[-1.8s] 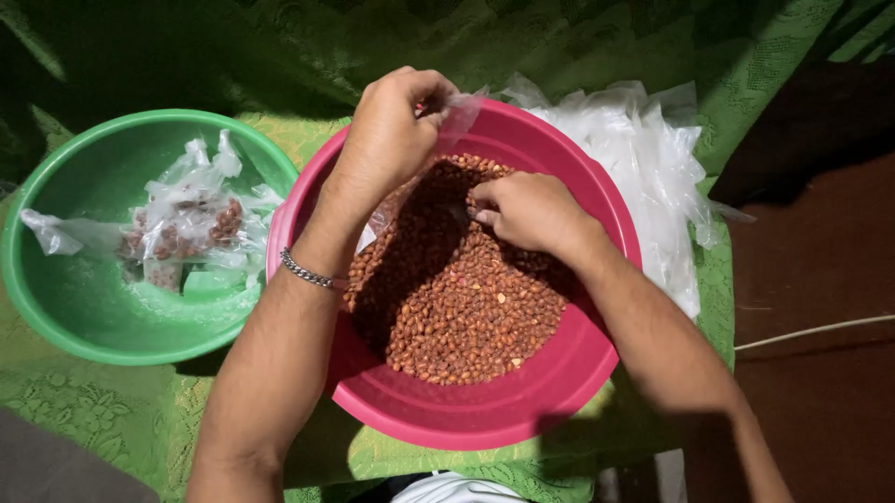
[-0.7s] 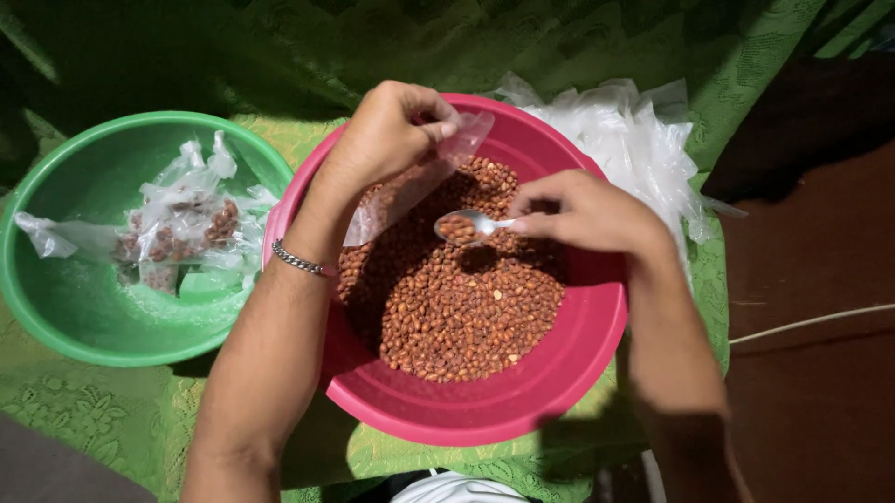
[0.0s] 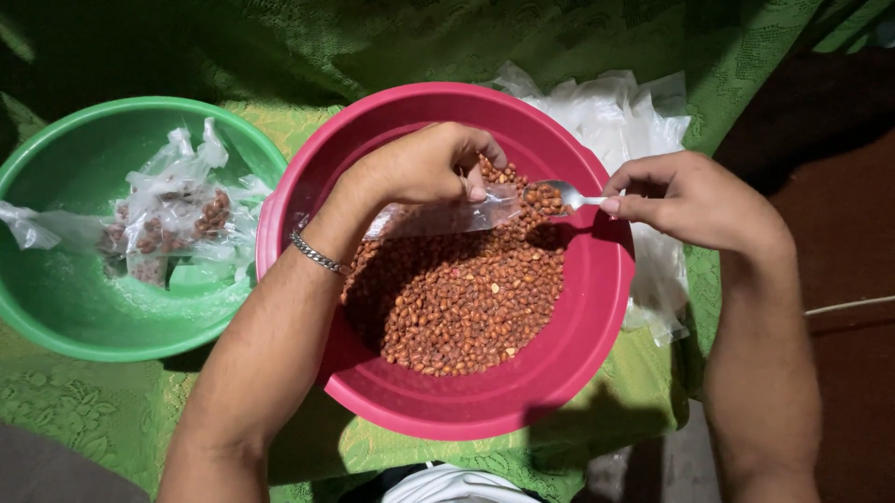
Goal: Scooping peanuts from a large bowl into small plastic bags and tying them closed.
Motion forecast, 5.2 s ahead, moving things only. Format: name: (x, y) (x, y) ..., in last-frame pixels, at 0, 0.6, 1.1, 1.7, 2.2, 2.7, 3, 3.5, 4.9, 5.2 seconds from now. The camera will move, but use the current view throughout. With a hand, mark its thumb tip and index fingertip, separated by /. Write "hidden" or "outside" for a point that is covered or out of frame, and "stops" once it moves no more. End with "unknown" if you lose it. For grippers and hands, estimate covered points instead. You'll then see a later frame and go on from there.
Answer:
metal spoon: (580, 200) (562, 217) (556, 210) (562, 202) (557, 196) (567, 176) (570, 160) (578, 140) (475, 252) (513, 246)
small clear plastic bag: (441, 217) (441, 223) (443, 223) (443, 219) (444, 216) (447, 207) (450, 202) (448, 193) (481, 173) (487, 154)
left hand: (465, 192)/(501, 171) (470, 197)/(483, 208) (498, 199)/(489, 208) (501, 188)/(496, 197) (492, 188)/(495, 194) (493, 171)/(499, 176) (485, 168)/(497, 170) (484, 154)/(492, 156) (501, 140)/(498, 141) (513, 115)/(502, 111)
right hand: (604, 208)/(600, 209) (587, 225)/(583, 229) (578, 214)/(581, 219) (586, 204)/(592, 213) (579, 195)/(575, 193) (595, 176)/(602, 175) (617, 168)/(611, 167) (634, 157)/(618, 148) (488, 250)/(491, 251) (530, 250)/(525, 244)

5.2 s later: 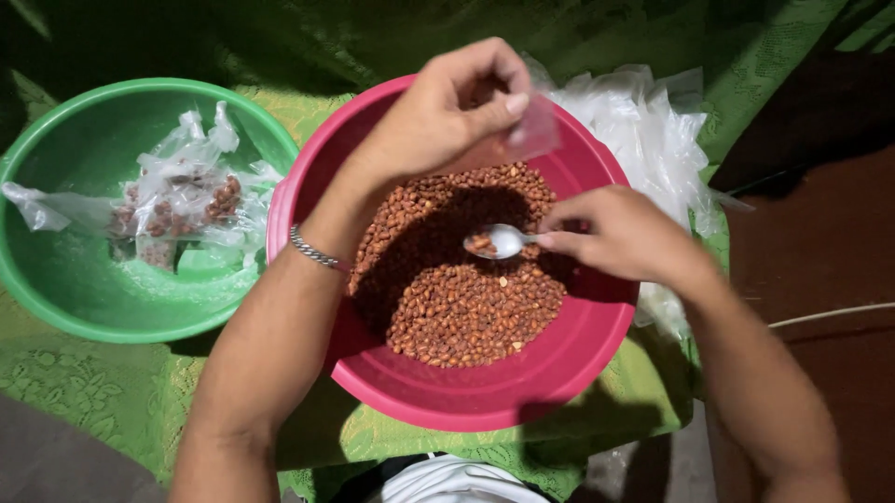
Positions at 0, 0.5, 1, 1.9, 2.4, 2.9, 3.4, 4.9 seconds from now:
metal spoon: (524, 239) (649, 210) (666, 224) (658, 143) (539, 233) (494, 251) stops
small clear plastic bag: (503, 144) (523, 205) (536, 219) (526, 173) (480, 101) (472, 79) (501, 111) (489, 139)
left hand: (532, 104)/(520, 101) (548, 176)/(550, 180) (572, 194)/(561, 201) (555, 138)/(543, 149) (478, 18)/(479, 12) (468, 3)/(472, 9) (515, 79)/(528, 101) (494, 106)/(484, 148)
right hand: (541, 244)/(536, 237) (689, 220)/(683, 211) (702, 233)/(699, 223) (691, 152)/(706, 132) (558, 240)/(548, 245) (493, 190)/(494, 164) (473, 107)/(466, 120) (484, 148)/(488, 146)

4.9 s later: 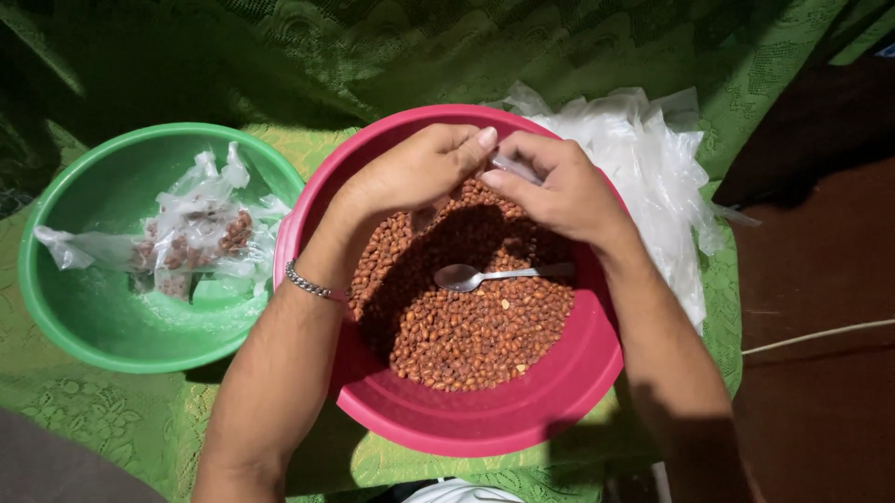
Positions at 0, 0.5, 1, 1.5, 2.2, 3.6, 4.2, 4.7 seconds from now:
small clear plastic bag: (489, 168) (520, 209) (482, 223) (468, 162) (476, 144) (530, 186) (521, 186) (306, 148)
left hand: (492, 137)/(485, 176) (525, 178)/(531, 144) (482, 212)/(477, 210) (468, 169)/(460, 178) (481, 147)/(482, 139) (521, 154)/(523, 139) (475, 122)/(476, 116) (248, 121)/(250, 115)
right hand: (484, 177)/(488, 175) (496, 157)/(496, 172) (494, 180)/(501, 200) (482, 164)/(488, 179) (495, 157)/(495, 143) (524, 157)/(511, 155) (505, 173)/(517, 175) (491, 170)/(489, 159)

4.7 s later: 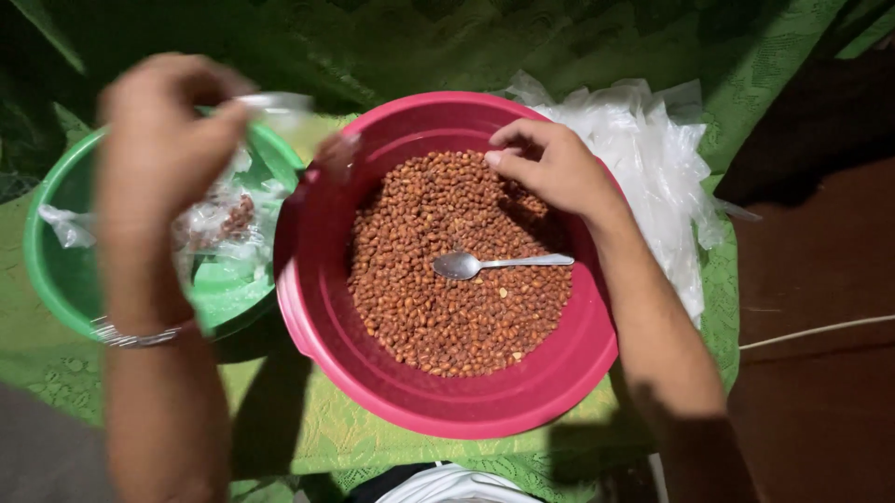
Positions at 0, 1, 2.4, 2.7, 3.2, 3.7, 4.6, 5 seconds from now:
metal spoon: (494, 263) (494, 263) (494, 263) (494, 263) (494, 263) (488, 265) (469, 255) (468, 267)
small clear plastic bag: (305, 133) (202, 214) stops
small clear plastic bag: hidden hidden (660, 177) (535, 161) (490, 108) (434, 120) (453, 122) (443, 178)
left hand: (249, 106)/(251, 99) (479, 141)/(478, 127) (537, 167)/(557, 132) (498, 162)/(545, 132) (487, 98)/(486, 95) (458, 69)/(454, 57) (474, 79)/(477, 67) (481, 134)/(484, 139)
right hand: (490, 160)/(488, 149) (607, 129)/(605, 125) (646, 121)/(651, 121) (508, 104)/(491, 92) (473, 169)/(459, 164) (524, 260)/(524, 264) (482, 252)/(487, 255) (489, 257)/(490, 266)

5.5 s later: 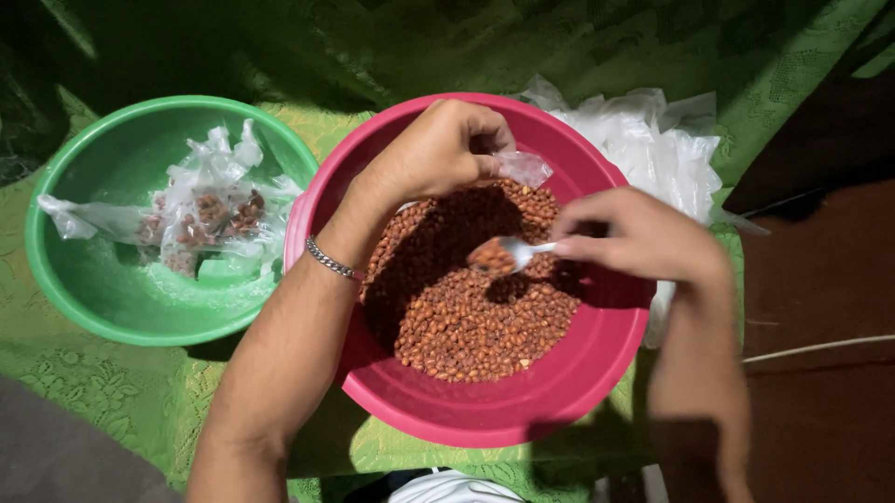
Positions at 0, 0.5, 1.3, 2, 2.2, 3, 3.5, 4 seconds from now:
metal spoon: (531, 250) (620, 232) (609, 216) (571, 197) (553, 186) (536, 192) (557, 180) (550, 170)
small clear plastic bag: (501, 170) (512, 203) (510, 204) (462, 215) (461, 216) (459, 223) (456, 224) (448, 220)
left hand: (508, 178)/(505, 159) (539, 216)/(519, 199) (528, 211)/(525, 196) (479, 220)/(476, 216) (484, 214)/(483, 209) (509, 221)/(495, 221) (479, 222)/(474, 219) (488, 212)/(486, 208)
right hand: (560, 253)/(552, 252) (644, 237)/(641, 245) (634, 221)/(632, 229) (589, 222)/(595, 211) (555, 216)/(555, 207) (525, 228)/(522, 199) (556, 197)/(546, 186) (559, 193)/(557, 185)

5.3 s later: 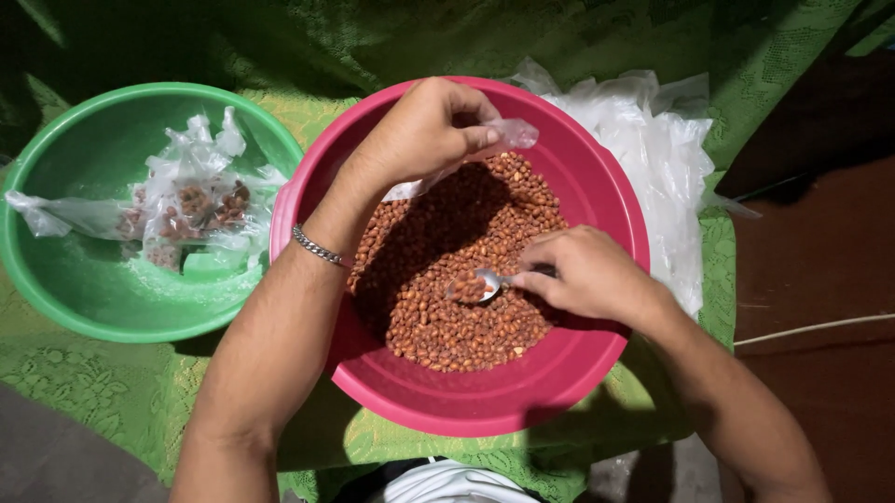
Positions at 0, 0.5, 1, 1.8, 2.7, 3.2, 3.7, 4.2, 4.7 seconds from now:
metal spoon: (501, 281) (583, 234) (601, 233) (576, 239) (593, 218) (612, 197) (619, 157) (647, 101) (642, 94)
small clear plastic bag: (454, 161) (492, 184) (470, 237) (458, 240) (460, 229) (469, 214) (479, 201) (479, 177) (486, 171)
left hand: (500, 135)/(499, 139) (510, 189)/(511, 185) (514, 227)/(487, 232) (516, 221)/(524, 228) (526, 199)/(527, 201) (518, 184)/(531, 185) (535, 160)/(534, 157) (529, 129)/(522, 122) (527, 106)/(521, 100)
right hand: (512, 283)/(516, 280) (611, 243)/(601, 241) (624, 240)/(623, 247) (596, 238)/(620, 249) (610, 216)/(636, 222) (631, 196)/(656, 198) (668, 177)/(678, 171) (658, 131)/(675, 124) (551, 144)/(560, 133)

